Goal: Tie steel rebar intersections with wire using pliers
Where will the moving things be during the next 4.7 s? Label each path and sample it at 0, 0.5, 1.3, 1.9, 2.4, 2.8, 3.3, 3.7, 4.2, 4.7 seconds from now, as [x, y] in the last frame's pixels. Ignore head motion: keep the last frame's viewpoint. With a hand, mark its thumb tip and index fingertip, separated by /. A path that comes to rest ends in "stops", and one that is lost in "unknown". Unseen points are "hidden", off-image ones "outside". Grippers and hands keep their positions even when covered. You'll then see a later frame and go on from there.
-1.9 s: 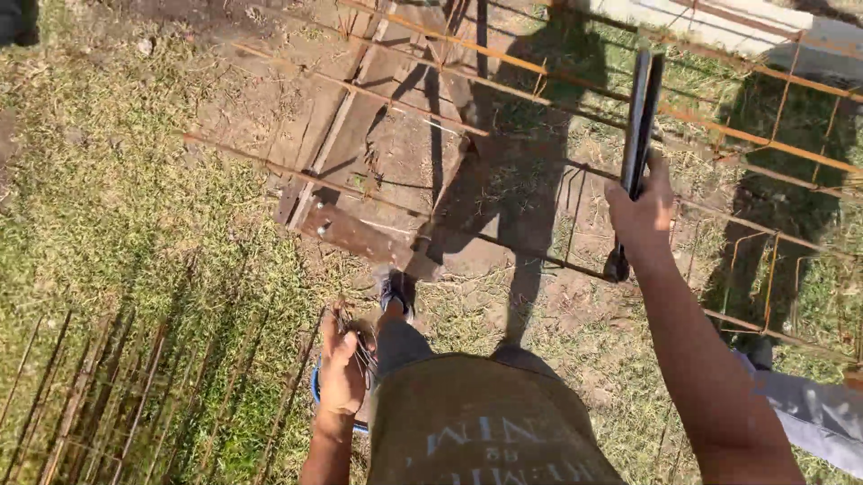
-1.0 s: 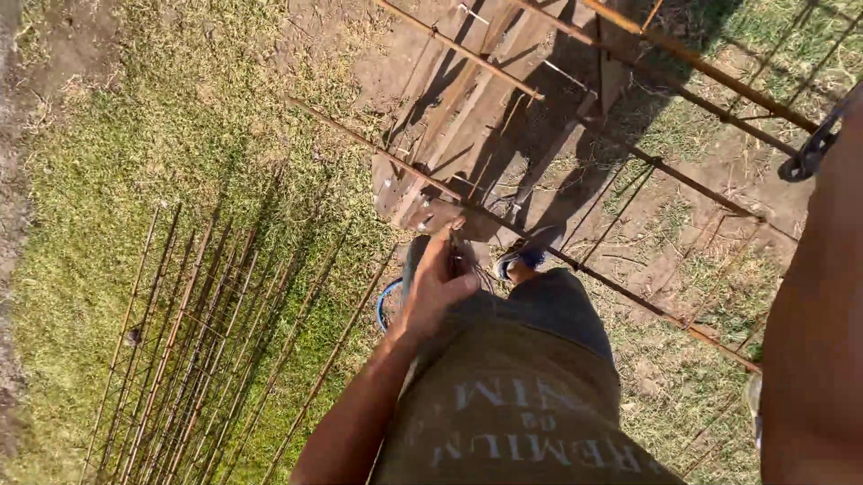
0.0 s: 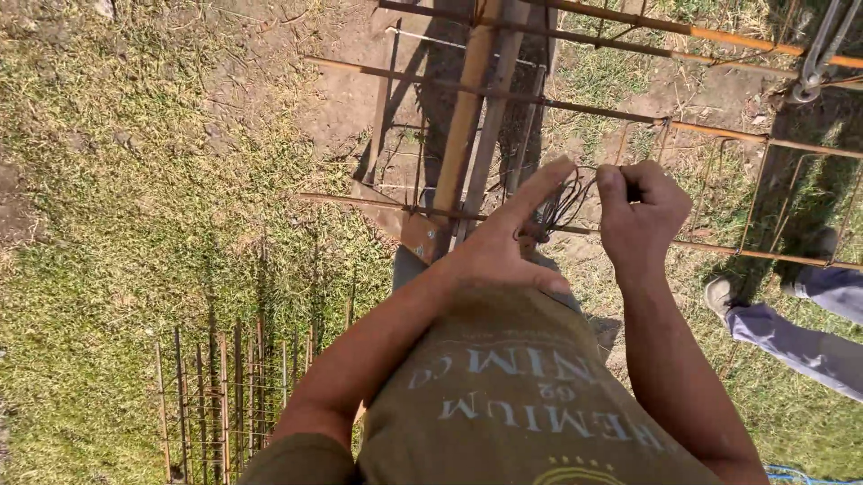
coiled bundle of dark tie wire: [564, 202] [547, 176] [532, 219] [572, 219] [598, 244] [596, 229] [594, 277] [608, 261] [596, 278] [602, 270]
left hand: [570, 293]/[567, 154] [549, 239]/[562, 182] [521, 243]/[506, 243] [571, 243]/[557, 235] [608, 279]/[583, 244] [562, 138]/[572, 144] [554, 151]/[558, 150] [554, 128]/[524, 108] [553, 140]/[542, 87] [549, 136]/[554, 101]
right hand: [609, 160]/[611, 179] [584, 178]/[583, 209] [758, 65]/[728, 87] [605, 185]/[591, 170] [618, 182]/[618, 156] [586, 210]/[569, 197] [577, 235]/[557, 225] [610, 226]/[599, 217] [592, 247]/[578, 239] [602, 229]/[595, 215]

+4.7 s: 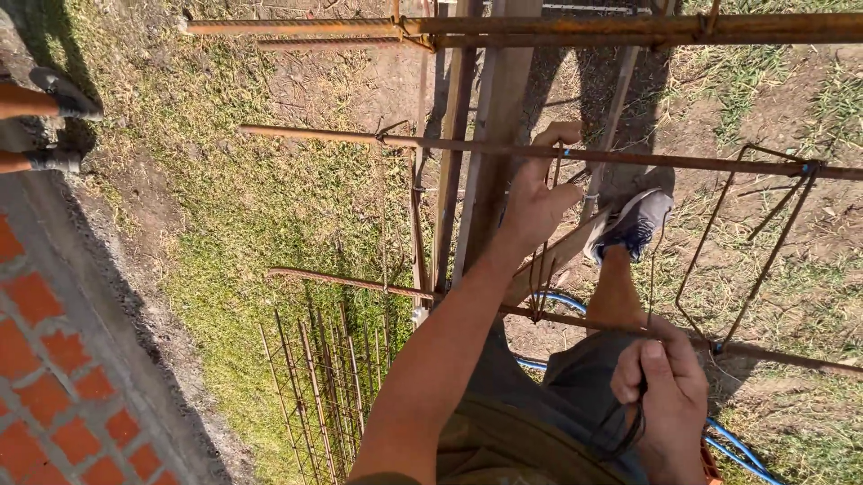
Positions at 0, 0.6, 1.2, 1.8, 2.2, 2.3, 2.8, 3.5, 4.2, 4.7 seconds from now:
coiled bundle of dark tie wire: [634, 411] [595, 292] [558, 273] [553, 269] [557, 270] [557, 271] [555, 271] [549, 272] [557, 275] [556, 271]
left hand: [574, 191]/[579, 142] [544, 191]/[551, 141] [561, 162]/[558, 163] [557, 155]/[572, 149] [556, 149]/[587, 117] [564, 152]/[585, 124] [572, 144]/[591, 114] [530, 183]/[569, 169] [552, 195]/[580, 126] [561, 166]/[581, 133]
right hand: [647, 343]/[642, 314] [606, 218]/[596, 195] [581, 186]/[565, 172] [568, 164]/[562, 157] [566, 168]/[563, 165] [566, 169]/[563, 166] [568, 170]/[568, 161] [563, 165]/[556, 161] [578, 168]/[562, 185] [567, 171]/[574, 154]

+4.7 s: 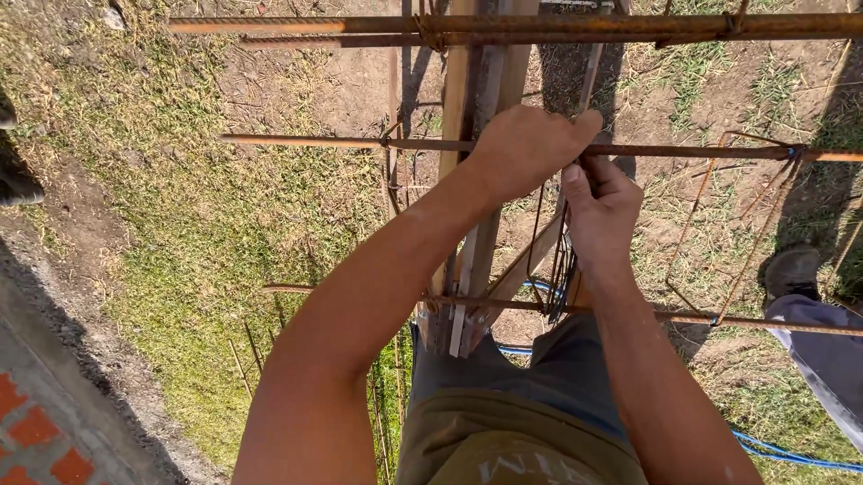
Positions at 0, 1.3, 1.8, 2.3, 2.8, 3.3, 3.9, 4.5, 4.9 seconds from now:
coiled bundle of dark tie wire: [561, 263] [564, 263] [565, 253] [547, 273] [568, 270] [627, 106] [565, 74] [574, 69] [558, 72]
left hand: [558, 159]/[577, 126] [594, 117]/[597, 104] [566, 164]/[584, 116] [572, 158]/[584, 118] [571, 156]/[582, 126] [567, 151]/[579, 124] [566, 154]/[556, 146] [584, 156]/[578, 138] [591, 142]/[566, 141]
right hand: [568, 165]/[572, 147] [565, 165]/[572, 165] [571, 166]/[576, 171] [580, 232]/[585, 196] [571, 205]/[581, 191] [616, 149]/[600, 154] [584, 131]/[597, 114] [582, 100]/[590, 103] [583, 104]/[596, 95]

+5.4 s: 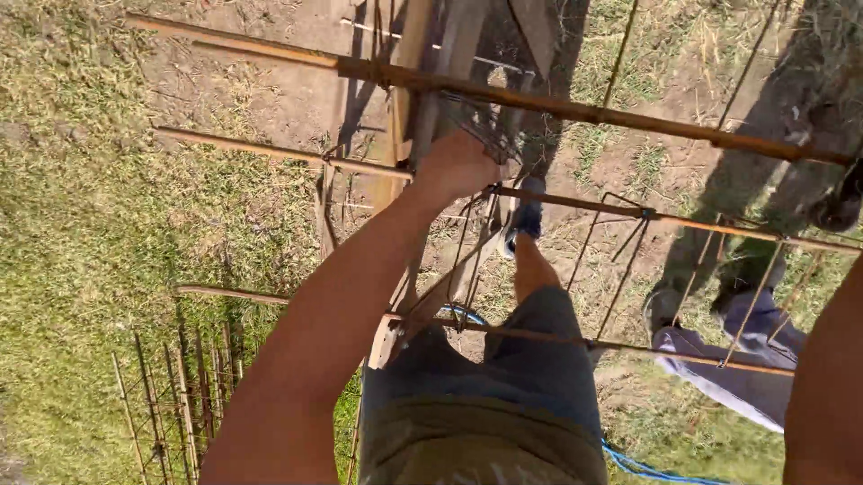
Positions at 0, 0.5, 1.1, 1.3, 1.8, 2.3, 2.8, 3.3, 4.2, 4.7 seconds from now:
long black steel pliers: hidden hidden [694, 334] [696, 338] [705, 355] [658, 333] [595, 352] [625, 335] [685, 192] [678, 182]
coiled bundle of dark tie wire: [485, 124] [475, 132] [473, 112] [468, 109] [448, 145] stops
left hand: [502, 171]/[486, 171] [500, 171]/[475, 163] [502, 168]/[483, 165] [507, 170]/[478, 145] [524, 342]/[523, 255] [532, 390]/[513, 367] [490, 352]/[496, 339] [484, 292]/[467, 245] [526, 184]/[520, 173] [538, 182]/[530, 168]

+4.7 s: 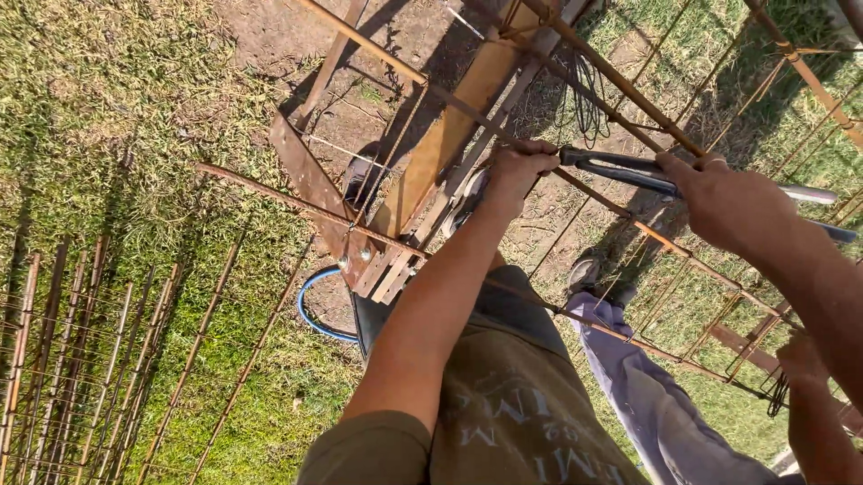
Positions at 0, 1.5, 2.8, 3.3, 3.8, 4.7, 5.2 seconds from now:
long black steel pliers: [688, 185] [682, 166] [662, 182] [650, 162] [647, 145] [640, 140] [636, 139]
coiled bundle of dark tie wire: [588, 97] [588, 97] [588, 97] [548, 138] [535, 127] [532, 126] [543, 121]
left hand: [558, 163]/[554, 148] [559, 175]/[559, 157] [551, 180]/[557, 152] [545, 181]/[547, 163] [549, 176]/[546, 157] [521, 192]/[514, 141] [518, 184]/[520, 144]
right hand: [696, 191]/[661, 150] [703, 175]/[694, 141] [667, 211]/[684, 201] [677, 164]/[692, 154] [671, 160]/[705, 154] [665, 154]/[687, 138] [675, 143]/[688, 149]

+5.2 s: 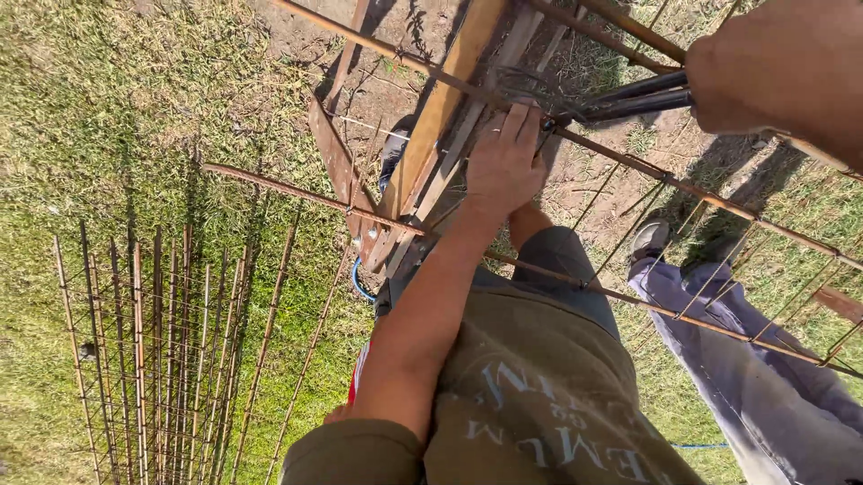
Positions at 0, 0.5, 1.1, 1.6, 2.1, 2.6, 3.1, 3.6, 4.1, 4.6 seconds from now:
long black steel pliers: [667, 92] [668, 93] [659, 118] [590, 305] [522, 273] [619, 265] [679, 250] [720, 253] [765, 84] [736, 62]
left hand: [538, 155]/[536, 112] [548, 143]/[543, 101] [556, 146]/[547, 117] [533, 128]/[553, 107] [533, 127]/[550, 110] [514, 142]/[538, 108] [578, 274]/[564, 252] [578, 243]/[574, 192] [549, 126]/[558, 104] [534, 129]/[570, 113]
right hand: [715, 92]/[736, 97] [705, 98]/[733, 84] [722, 122]/[720, 125] [581, 288]/[575, 275] [506, 266]/[518, 255] [603, 289]/[596, 284] [653, 290]/[660, 269] [724, 213]/[730, 213] [735, 62]/outside [701, 43]/outside

